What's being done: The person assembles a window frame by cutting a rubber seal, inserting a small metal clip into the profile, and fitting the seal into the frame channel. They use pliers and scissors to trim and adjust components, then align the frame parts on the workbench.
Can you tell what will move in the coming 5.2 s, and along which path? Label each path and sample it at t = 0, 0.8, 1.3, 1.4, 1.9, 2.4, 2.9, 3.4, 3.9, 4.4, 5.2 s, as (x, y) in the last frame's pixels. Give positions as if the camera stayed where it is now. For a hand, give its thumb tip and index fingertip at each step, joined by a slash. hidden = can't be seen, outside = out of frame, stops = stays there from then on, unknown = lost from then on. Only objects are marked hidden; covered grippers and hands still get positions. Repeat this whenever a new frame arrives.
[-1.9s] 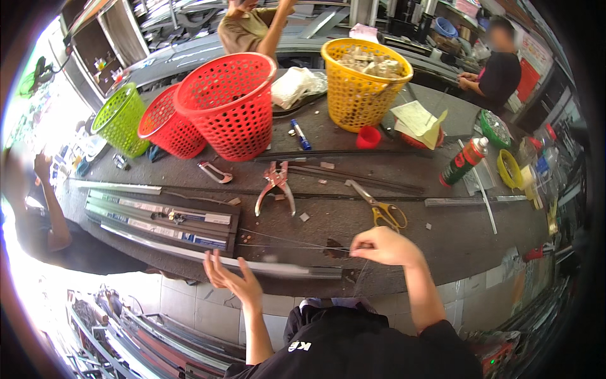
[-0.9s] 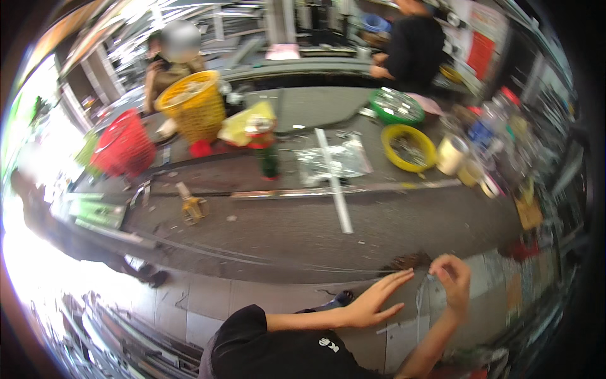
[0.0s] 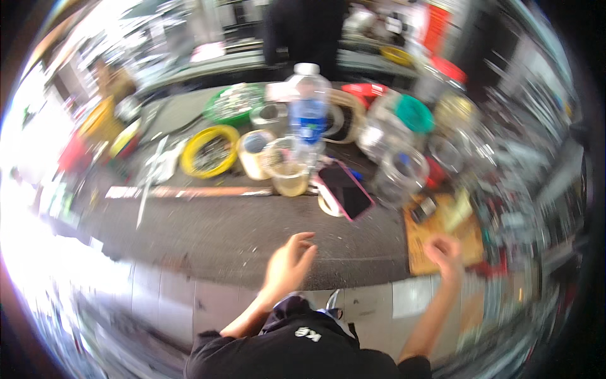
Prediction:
thin grey cord: (360, 251) (376, 248) (420, 253) (414, 251) (405, 251) (440, 319) (248, 343) (122, 272) (82, 251) (72, 209) (70, 209)
left hand: (311, 251)/(307, 235) (365, 238)/(350, 234) (429, 250)/(422, 235) (417, 244)/(411, 237) (410, 246)/(402, 255) (443, 329)/(439, 309) (231, 372)/(240, 370) (105, 323)/(112, 326) (68, 265)/(70, 267) (65, 216)/(70, 223) (53, 208)/(55, 213)
right hand: (422, 251)/(421, 249) (521, 210)/(519, 213) (503, 210)/(502, 212) (503, 208)/(502, 210) (503, 198)/(501, 199) (472, 321)/(454, 310) (278, 282)/(299, 279) (167, 145)/(179, 162) (100, 169)/(109, 180) (70, 187)/(80, 192) (93, 199)/(94, 204)

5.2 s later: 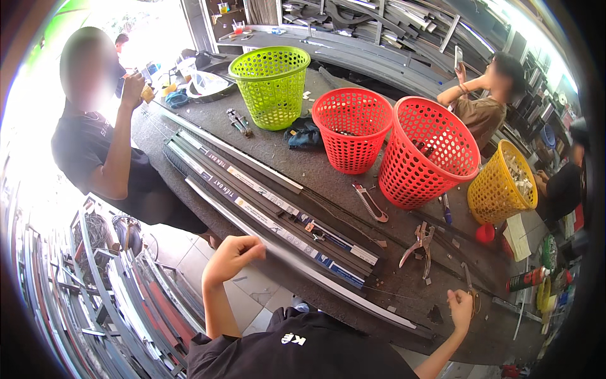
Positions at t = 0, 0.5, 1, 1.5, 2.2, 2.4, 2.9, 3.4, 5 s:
thin grey cord: (379, 291) (340, 272) (337, 270) (336, 271) (333, 270) (334, 271) (333, 271) (333, 271) (350, 277)
left hand: (266, 247)/(264, 257) (339, 275)/(337, 274) (341, 280)/(336, 278) (340, 281)/(335, 279) (341, 282)/(337, 278) (341, 282)/(337, 278) (341, 282)/(337, 277) (340, 282)/(338, 277) (336, 269)/(331, 271)
right hand: (451, 290)/(452, 301) (343, 278)/(343, 263) (334, 267)/(332, 267) (333, 268)/(330, 267) (333, 268)/(330, 268) (333, 268)/(330, 268) (333, 268)/(330, 268) (333, 267)/(330, 268) (360, 287)/(360, 288)

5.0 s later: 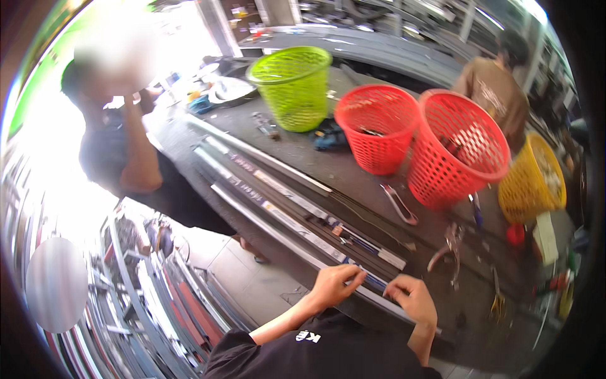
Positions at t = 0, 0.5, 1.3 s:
thin grey cord: (377, 281) (415, 307) (448, 307)
left hand: (363, 273)/(358, 275) (382, 281)/(377, 285) (450, 306)/(443, 308)
right hand: (386, 292)/(386, 293) (451, 328)/(442, 334) (450, 312)/(444, 308)

